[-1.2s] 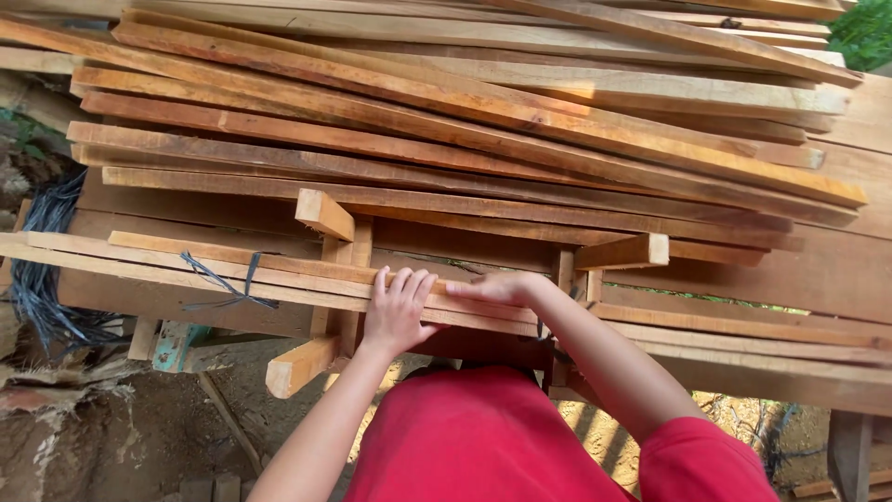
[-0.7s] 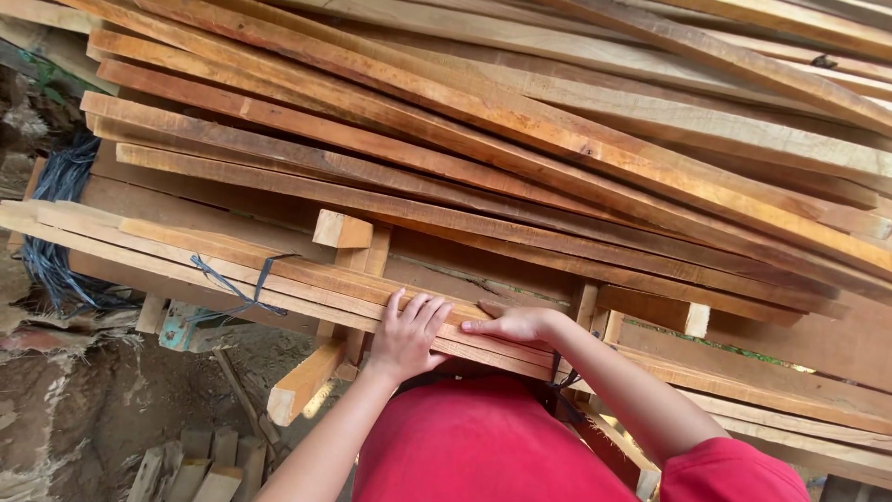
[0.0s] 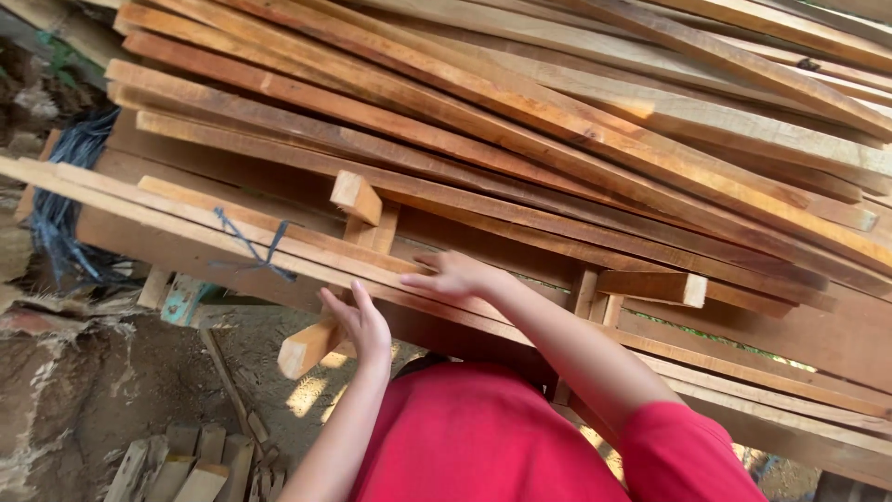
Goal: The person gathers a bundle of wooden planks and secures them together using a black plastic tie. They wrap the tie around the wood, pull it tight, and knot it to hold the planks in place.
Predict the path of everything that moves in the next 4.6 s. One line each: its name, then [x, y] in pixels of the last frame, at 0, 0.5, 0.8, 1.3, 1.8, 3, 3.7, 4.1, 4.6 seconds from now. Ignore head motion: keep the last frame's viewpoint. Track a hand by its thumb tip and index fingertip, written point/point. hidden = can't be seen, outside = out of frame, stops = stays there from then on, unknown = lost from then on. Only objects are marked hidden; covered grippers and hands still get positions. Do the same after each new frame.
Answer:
tied bundle of wooden planks: [432, 296] [414, 298] [416, 298] [463, 313] [463, 315] [463, 303] [460, 303] [450, 300] [427, 298]
left hand: [357, 283]/[322, 289] [307, 272]/[343, 263] [327, 259]/[357, 260] [478, 290]/[484, 311] [459, 301]/[453, 321] [417, 294]/[414, 308] [369, 293]/[370, 322] [368, 296]/[386, 307] [355, 292]/[375, 317]
right hand: [404, 281]/[418, 264] [344, 272]/[365, 266] [362, 269]/[379, 263] [501, 298]/[507, 311] [482, 289]/[496, 301] [487, 286]/[512, 292] [514, 286]/[537, 299] [475, 288]/[494, 289] [487, 291]/[500, 284]

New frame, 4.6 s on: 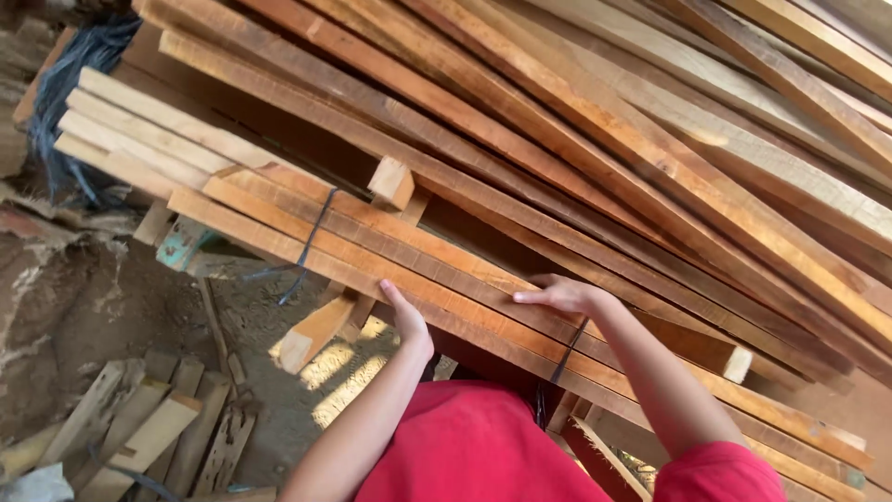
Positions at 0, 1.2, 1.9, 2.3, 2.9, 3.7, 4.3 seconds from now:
tied bundle of wooden planks: [453, 293] [470, 314] [442, 309] [472, 316] [486, 323] [491, 323] [496, 325]
left hand: [384, 276]/[396, 301] [369, 292]/[401, 315] [353, 287]/[408, 266] [403, 280]/[423, 302] [449, 272]/[429, 292] [490, 316]/[479, 328] [571, 346]/[572, 347]
right hand: [515, 298]/[527, 291] [479, 345]/[507, 303] [403, 281]/[414, 279] [546, 330]/[553, 325] [553, 350]/[560, 341] [587, 408]/[597, 350] [583, 405]/[588, 367]

